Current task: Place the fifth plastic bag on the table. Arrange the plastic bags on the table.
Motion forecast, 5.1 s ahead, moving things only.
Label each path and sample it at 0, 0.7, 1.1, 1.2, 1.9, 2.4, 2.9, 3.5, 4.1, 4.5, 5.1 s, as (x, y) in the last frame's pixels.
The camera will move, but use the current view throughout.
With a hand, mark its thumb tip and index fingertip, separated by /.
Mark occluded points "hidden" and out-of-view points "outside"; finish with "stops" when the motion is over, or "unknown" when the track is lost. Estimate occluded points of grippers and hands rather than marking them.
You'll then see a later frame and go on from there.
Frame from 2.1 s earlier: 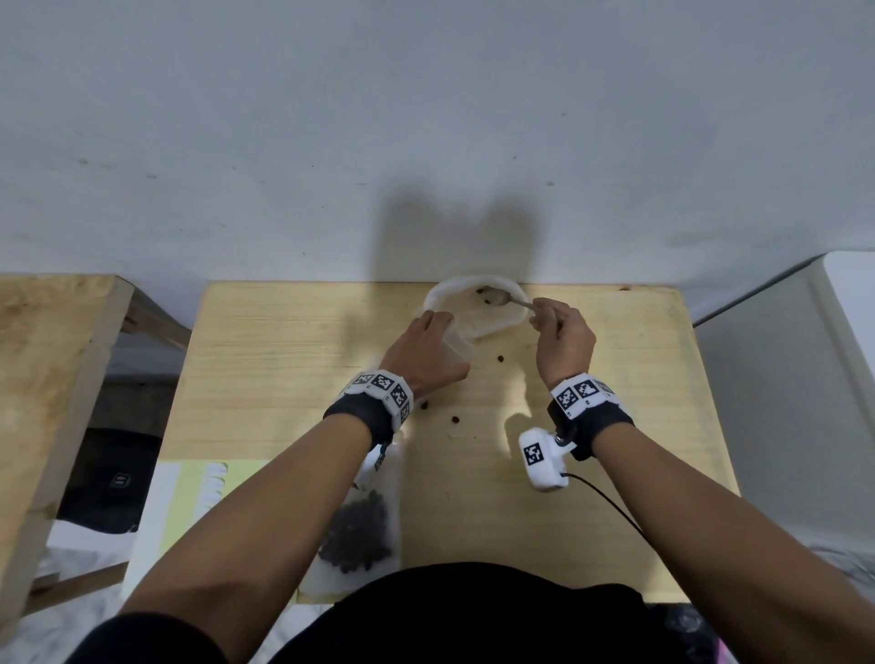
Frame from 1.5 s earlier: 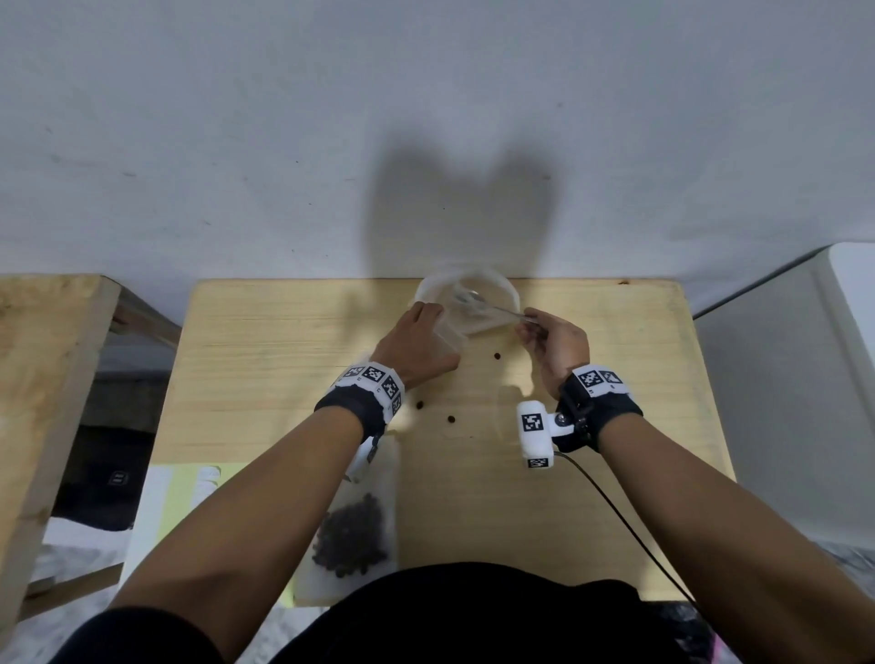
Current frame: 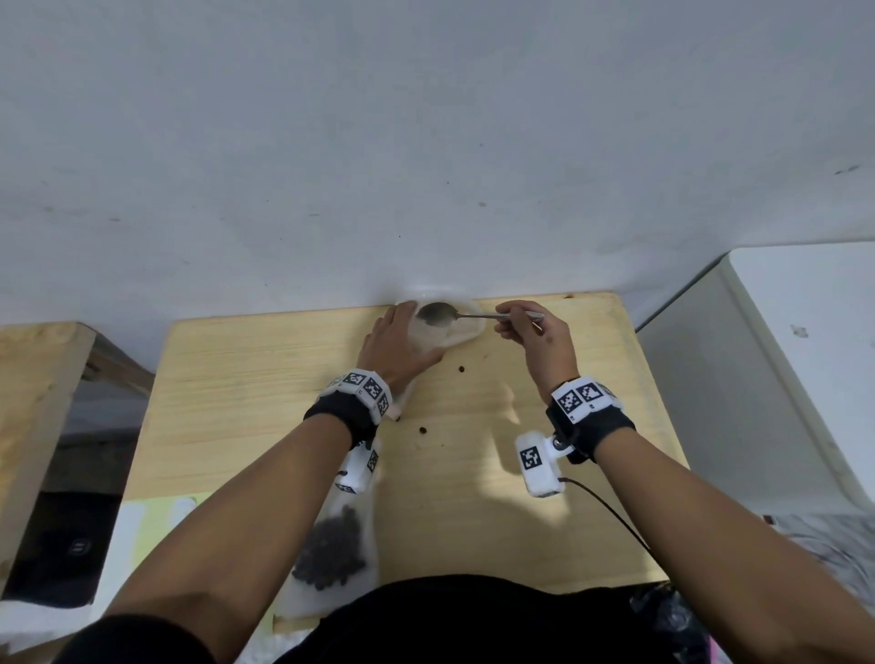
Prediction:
metal spoon: (472, 315) (562, 343) (556, 344) (557, 344) (560, 351) stops
clear zip bag of dark beans: (417, 356) (399, 362) (397, 363) (396, 364) (429, 397) (454, 451) (448, 477) (352, 463) (317, 474) (167, 516) (4, 513)
left hand: (446, 349)/(420, 309) (425, 338)/(392, 295) (421, 336)/(387, 293) (418, 336)/(385, 292) (451, 410)/(422, 348) (445, 425)/(437, 416) (429, 440)/(421, 428) (361, 418)/(358, 414) (258, 441)/(255, 440) (113, 473)/(121, 474) outside
right hand: (515, 308)/(501, 312) (593, 374)/(580, 368) (579, 372)/(568, 375) (577, 372)/(568, 376) (444, 372)/(443, 375) (465, 397)/(461, 404) (453, 420)/(455, 427) (373, 412)/(377, 412) (352, 408)/(355, 412) (207, 447)/(213, 441) (200, 499)/(205, 490)

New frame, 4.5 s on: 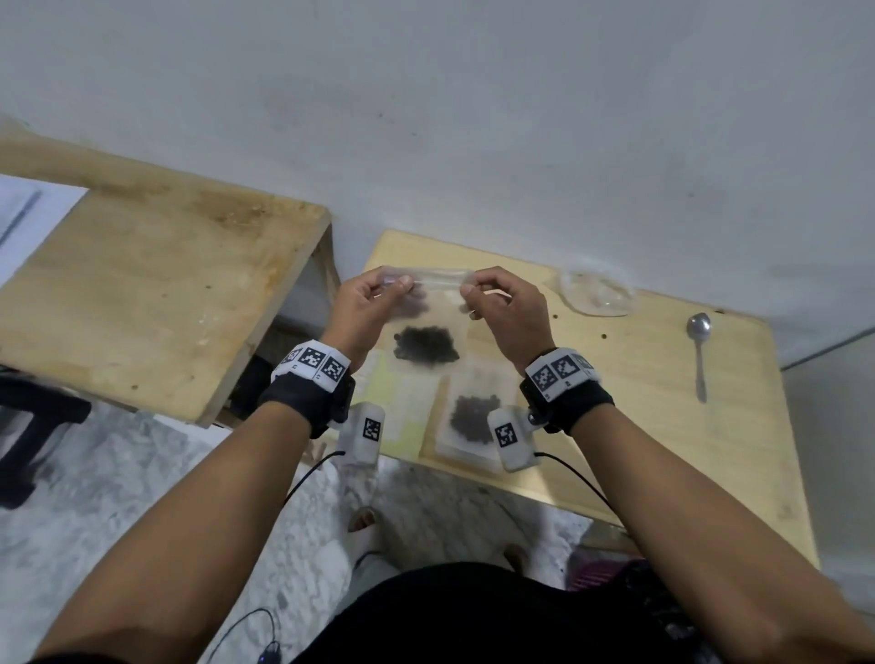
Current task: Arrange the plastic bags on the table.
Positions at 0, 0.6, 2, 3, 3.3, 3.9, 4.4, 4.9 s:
clear zip bag of dark beans: (427, 326) (304, 299) (353, 304) (429, 314) (437, 314) (437, 305) (428, 304) (435, 308)
left hand: (408, 284)/(416, 286) (285, 263)/(292, 270) (345, 259)/(349, 266) (425, 266)/(428, 263) (433, 265)/(437, 262) (434, 260)/(437, 260) (432, 267)/(431, 258) (428, 272)/(431, 269)
right hand: (468, 290)/(468, 290) (394, 351)/(393, 348) (392, 270)/(393, 275) (446, 264)/(452, 269) (452, 262)/(460, 268) (452, 262)/(477, 285) (446, 260)/(458, 278) (467, 269)/(467, 277)

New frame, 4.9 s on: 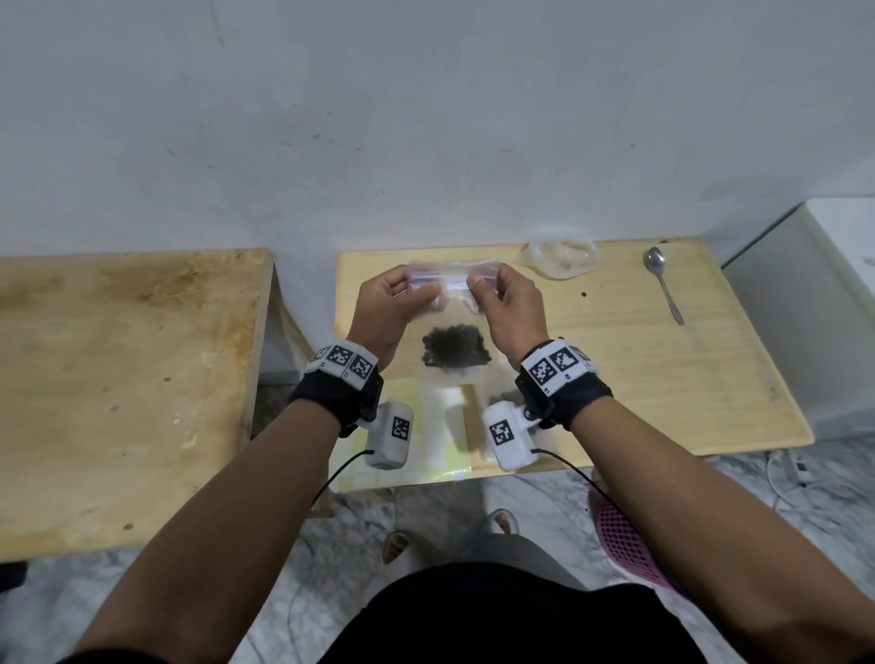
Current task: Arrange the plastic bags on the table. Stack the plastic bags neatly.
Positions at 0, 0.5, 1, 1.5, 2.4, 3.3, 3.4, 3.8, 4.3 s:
clear zip bag of dark beans: (454, 324) (453, 320) (384, 283) (389, 277) (378, 276) stops
clear zip bag of dark beans: (489, 400) (489, 400) (501, 395) (500, 390) (391, 367) (301, 398) (301, 398) (343, 376) (406, 344)
left hand: (438, 291)/(434, 286) (431, 341)/(425, 336) (377, 296)/(366, 296) (379, 287)/(366, 291) (375, 343)/(376, 339) (288, 366)/(292, 373) (289, 365)/(294, 373) (329, 342)/(334, 349) (395, 305)/(396, 305)
right hand: (474, 276)/(473, 283) (499, 300)/(495, 310) (503, 381)/(531, 363) (530, 362)/(533, 368) (410, 338)/(412, 343) (390, 392)/(387, 399) (394, 387)/(388, 397) (401, 322)/(400, 328) (415, 292)/(417, 297)

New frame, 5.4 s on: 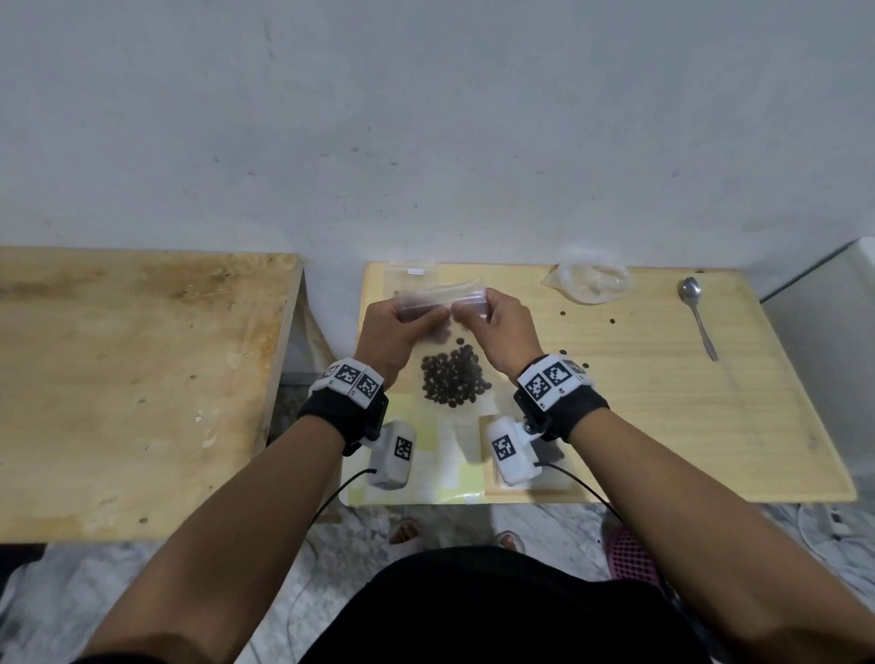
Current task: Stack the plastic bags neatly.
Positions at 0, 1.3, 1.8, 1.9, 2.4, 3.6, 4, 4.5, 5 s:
clear zip bag of dark beans: (451, 356) (409, 305) (415, 287) (415, 288) (406, 287) stops
clear zip bag of dark beans: (544, 450) (544, 450) (521, 350) (519, 346) (481, 318) (298, 401) (341, 391) (425, 374) (452, 376)
left hand: (444, 314)/(440, 309) (397, 313)/(398, 310) (405, 289)/(397, 289) (403, 289)/(395, 291) (412, 317)/(406, 322) (315, 377)/(318, 381) (366, 364)/(369, 360) (432, 339)/(430, 333) (447, 332)/(445, 327)
right hand: (453, 304)/(466, 318) (522, 417)/(558, 407) (530, 416)/(555, 415) (531, 414)/(555, 414) (507, 377)/(523, 398) (407, 414)/(406, 420) (435, 345)/(432, 348) (454, 316)/(457, 321) (468, 311)/(472, 315)

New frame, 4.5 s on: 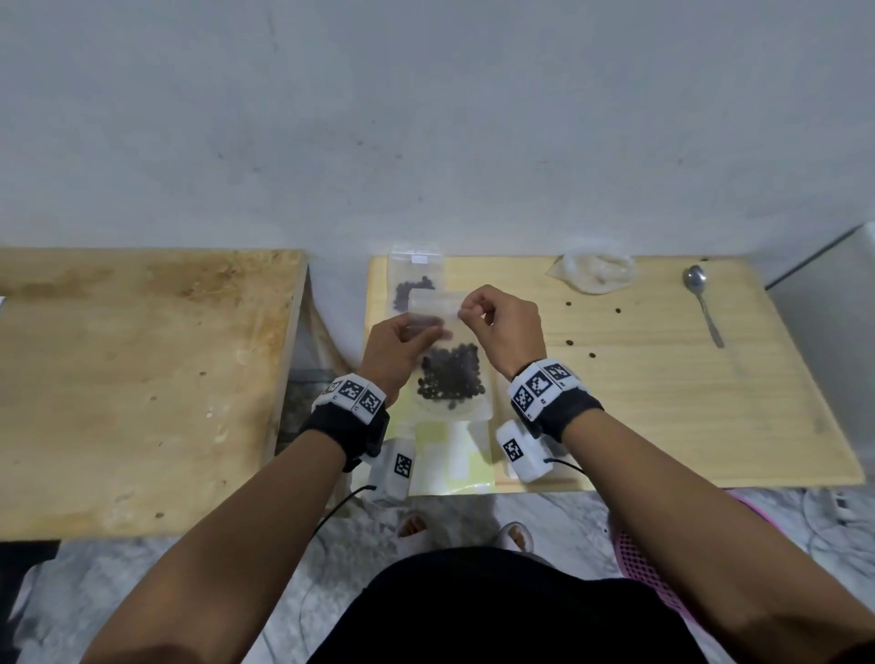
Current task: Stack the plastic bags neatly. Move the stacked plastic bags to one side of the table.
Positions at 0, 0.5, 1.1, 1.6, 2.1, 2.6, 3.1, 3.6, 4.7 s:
clear zip bag of dark beans: (450, 359) (465, 355) (467, 343) (467, 343) (471, 348) (414, 296) (414, 279) (412, 279) (409, 271)
clear zip bag of dark beans: (511, 400) (511, 400) (511, 400) (511, 400) (511, 400) (511, 400) (524, 358) (517, 337) (330, 368)
left hand: (440, 331)/(438, 325) (456, 323)/(453, 318) (462, 311)/(453, 303) (458, 298)/(455, 296) (447, 357)/(447, 348) (401, 307)/(393, 308) (402, 283)/(393, 284) (389, 282)/(373, 286) (323, 361)/(326, 362)
right hand: (463, 307)/(465, 312) (476, 302)/(481, 305) (466, 298)/(471, 307) (482, 289)/(487, 308) (496, 302)/(502, 325) (520, 409)/(558, 391) (531, 409)/(567, 394) (544, 375)/(548, 379) (410, 422)/(411, 424)

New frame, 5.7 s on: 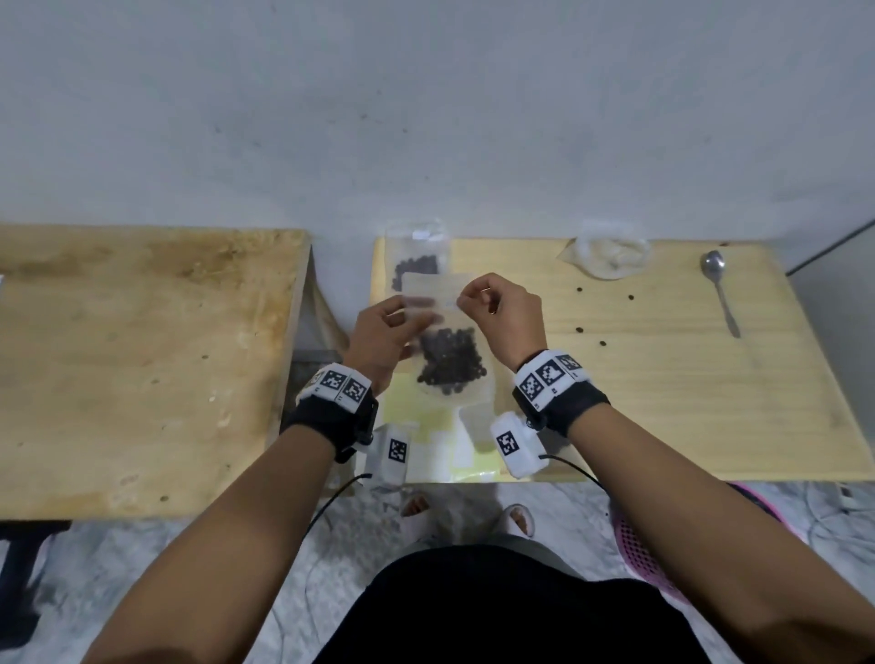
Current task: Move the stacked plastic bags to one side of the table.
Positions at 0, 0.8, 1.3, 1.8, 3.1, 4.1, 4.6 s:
clear zip bag of dark beans: (446, 342) (490, 318) (491, 316) (490, 308) (416, 259) (408, 262) (408, 262)
clear zip bag of dark beans: (552, 441) (552, 441) (552, 441) (552, 441) (523, 390) (354, 352) (352, 357)
left hand: (434, 317)/(432, 306) (477, 294)/(471, 284) (483, 278)/(477, 275) (475, 299)/(471, 290) (404, 268)/(378, 269) (344, 338)/(348, 341) (343, 342)/(348, 345)
right hand: (462, 299)/(465, 301) (491, 270)/(513, 259) (496, 267)/(503, 282) (515, 265)/(509, 283) (547, 370)/(554, 373) (414, 417)/(418, 422) (423, 406)/(423, 410)

